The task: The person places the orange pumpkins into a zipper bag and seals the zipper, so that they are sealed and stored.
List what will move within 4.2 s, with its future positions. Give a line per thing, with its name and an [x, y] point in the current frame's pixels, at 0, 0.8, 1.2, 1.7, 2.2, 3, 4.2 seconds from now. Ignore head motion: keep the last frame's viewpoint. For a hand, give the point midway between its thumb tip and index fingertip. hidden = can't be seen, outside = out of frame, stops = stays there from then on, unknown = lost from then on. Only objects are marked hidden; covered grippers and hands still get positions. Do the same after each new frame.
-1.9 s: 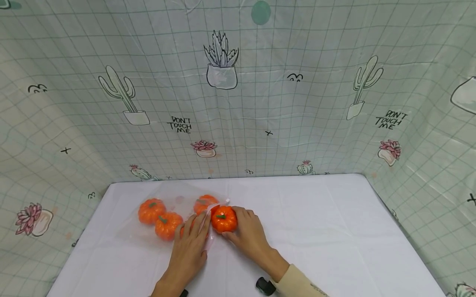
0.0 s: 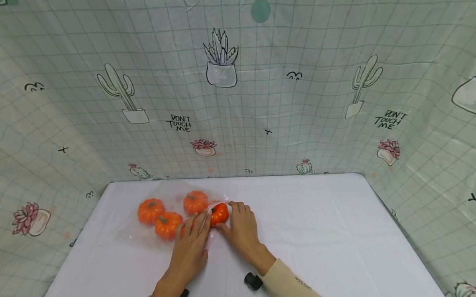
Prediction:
clear zipper bag with pink seal: [176, 216] [175, 215] [175, 215] [176, 215] [176, 215] [184, 220] [186, 222]
small orange pumpkin: [218, 214] [210, 205] [209, 205] [209, 205] [209, 205] [216, 205] [219, 207]
small orange pumpkin: [196, 203] [187, 202] [186, 202] [185, 201] [185, 201] [192, 205] [188, 200]
small orange pumpkin: [151, 211] [151, 211] [151, 211] [151, 211] [151, 211] [159, 218] [160, 220]
small orange pumpkin: [169, 225] [169, 225] [169, 225] [169, 225] [169, 225] [180, 230] hidden
small orange pumpkin: hidden hidden hidden [192, 223] [192, 223] [207, 230] [210, 234]
left hand: [210, 229] [210, 230] [211, 230] [213, 230] [218, 233] [234, 232] [230, 194]
right hand: [226, 213] [223, 204] [224, 205] [231, 206] [237, 208] [241, 205] [246, 202]

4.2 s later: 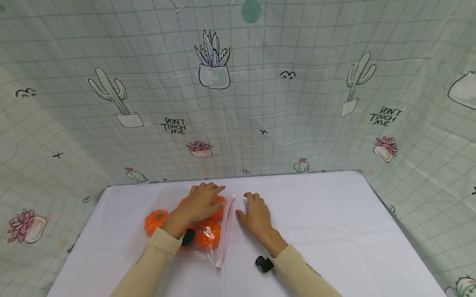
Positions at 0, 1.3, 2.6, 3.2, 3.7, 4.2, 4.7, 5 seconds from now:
right hand: [243, 203] [246, 201] [235, 199] stops

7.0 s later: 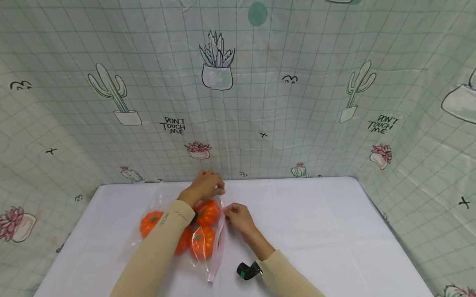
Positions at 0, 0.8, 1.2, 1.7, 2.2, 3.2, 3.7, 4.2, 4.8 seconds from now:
small orange pumpkin: [153, 224] [154, 224] [154, 223] [153, 223] [151, 225] [145, 229] stops
left hand: [226, 193] [228, 193] [227, 191] [224, 189] [219, 186] [215, 183] [214, 182] [215, 183] [220, 187]
right hand: [227, 210] [228, 211] [227, 211] [227, 214] [226, 225] [226, 244] [226, 252] [227, 265] [225, 273]

